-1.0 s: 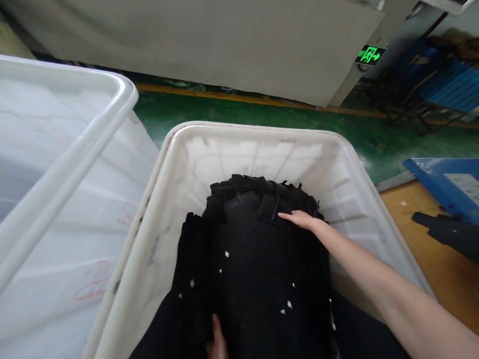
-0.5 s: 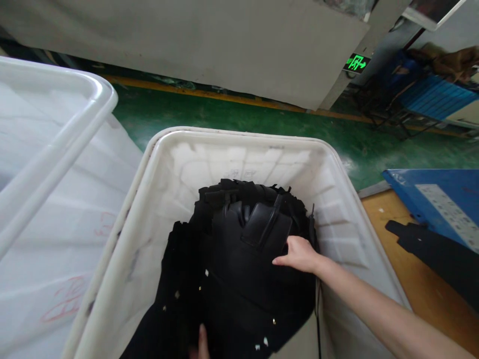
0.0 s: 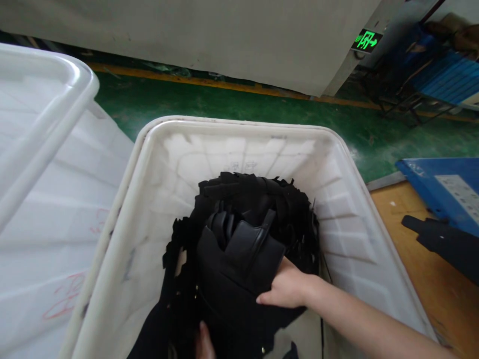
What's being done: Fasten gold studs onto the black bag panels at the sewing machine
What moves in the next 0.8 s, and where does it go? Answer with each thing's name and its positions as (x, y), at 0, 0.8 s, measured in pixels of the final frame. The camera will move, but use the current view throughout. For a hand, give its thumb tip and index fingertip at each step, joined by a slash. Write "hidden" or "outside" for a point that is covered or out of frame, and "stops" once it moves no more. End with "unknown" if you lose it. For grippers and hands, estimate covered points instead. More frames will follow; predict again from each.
stack of black bag panels: (239, 284) (248, 301)
left hand: (199, 325)/(195, 320) (202, 329)/(198, 330)
right hand: (256, 308)/(244, 269) (280, 220)/(272, 217)

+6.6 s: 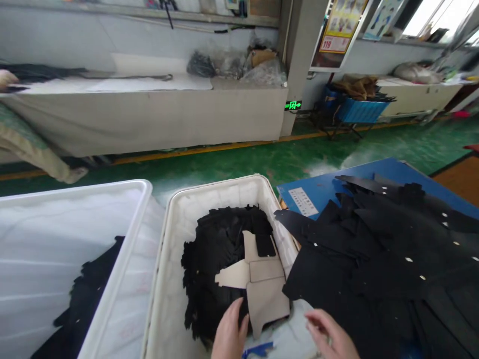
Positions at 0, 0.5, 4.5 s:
stack of black and beige bag panels: (258, 279) (257, 274) (240, 324)
left hand: (242, 314)/(243, 299) (241, 269)/(238, 264) (213, 332)/(214, 341)
right hand: (312, 323)/(305, 319) (241, 279)/(244, 270) (245, 327)/(236, 324)

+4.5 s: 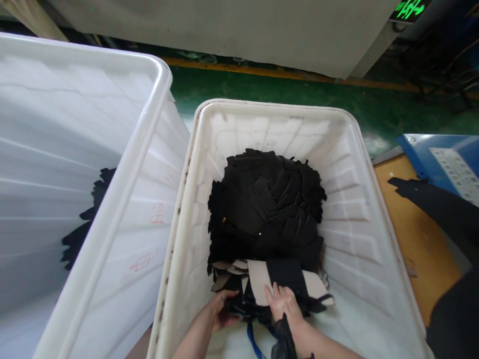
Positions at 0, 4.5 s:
stack of black and beige bag panels: (269, 289) outside
left hand: (237, 287)/(238, 298) outside
right hand: (278, 299)/(265, 288) outside

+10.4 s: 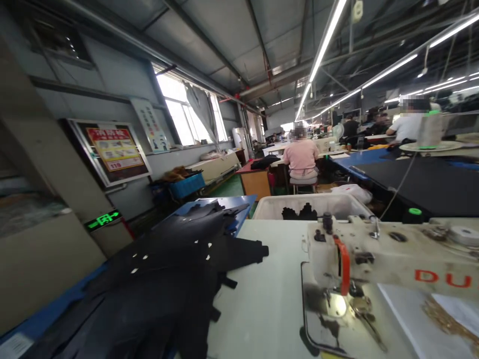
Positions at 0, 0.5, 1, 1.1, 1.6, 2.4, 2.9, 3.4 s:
stack of black and beige bag panels: (150, 289) (127, 324) (149, 316) (143, 316) (131, 317) (108, 296) stops
single black bag panel: (172, 264) (171, 276) (190, 278) (188, 276) (185, 277) (180, 258) (186, 300) (244, 353)

